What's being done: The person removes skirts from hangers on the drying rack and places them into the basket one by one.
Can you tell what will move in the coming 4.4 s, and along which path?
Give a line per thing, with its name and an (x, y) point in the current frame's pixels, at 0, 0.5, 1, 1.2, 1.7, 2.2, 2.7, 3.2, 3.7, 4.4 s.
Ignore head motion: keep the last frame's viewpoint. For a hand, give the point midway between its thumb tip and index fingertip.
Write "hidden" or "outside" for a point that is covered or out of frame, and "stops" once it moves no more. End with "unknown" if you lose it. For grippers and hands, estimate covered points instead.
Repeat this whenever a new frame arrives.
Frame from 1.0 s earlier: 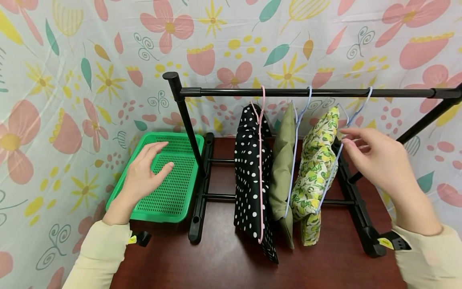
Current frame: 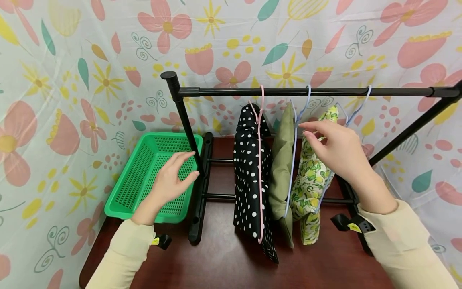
left hand: (203, 163) (215, 165) (224, 166) (227, 166) (231, 165) (233, 167) (235, 169) (236, 170) (238, 173) (238, 177)
right hand: (311, 130) (299, 125) (286, 123) (281, 123) (271, 124) (266, 123) (263, 125) (263, 126) (266, 126) (267, 125)

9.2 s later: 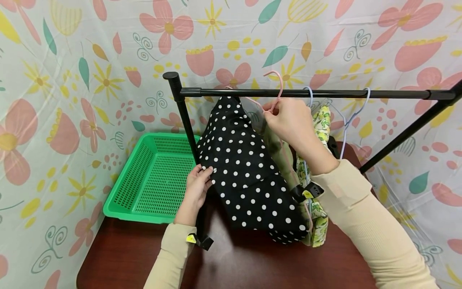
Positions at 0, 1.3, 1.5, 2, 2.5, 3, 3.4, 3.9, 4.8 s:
black polka-dot skirt: (244, 173) (242, 170) (241, 169) (237, 166) (233, 164) (227, 163) (220, 163) stops
left hand: (218, 167) (220, 143) (219, 142) (213, 139) (206, 137) (193, 135) (183, 135) (171, 135) (159, 137)
right hand: (275, 114) (279, 121) (278, 120) (278, 121) (279, 122) (279, 122) (276, 122) (279, 120) (281, 124)

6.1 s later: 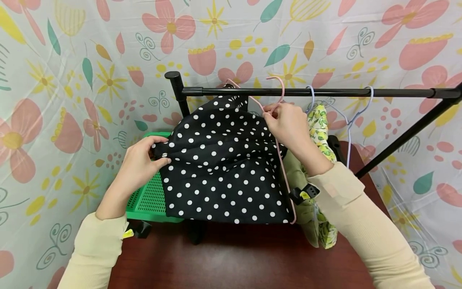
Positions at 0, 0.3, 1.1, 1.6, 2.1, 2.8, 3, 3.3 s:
black polka-dot skirt: (224, 161) (223, 161) (219, 158) (218, 155) (217, 154) (212, 151) stops
left hand: (175, 150) (175, 151) (164, 146) (158, 141) (157, 140) (148, 129) (147, 126) (143, 121)
right hand: (273, 116) (274, 117) (277, 112) (278, 113) (275, 113) (276, 118) (276, 117) (283, 121)

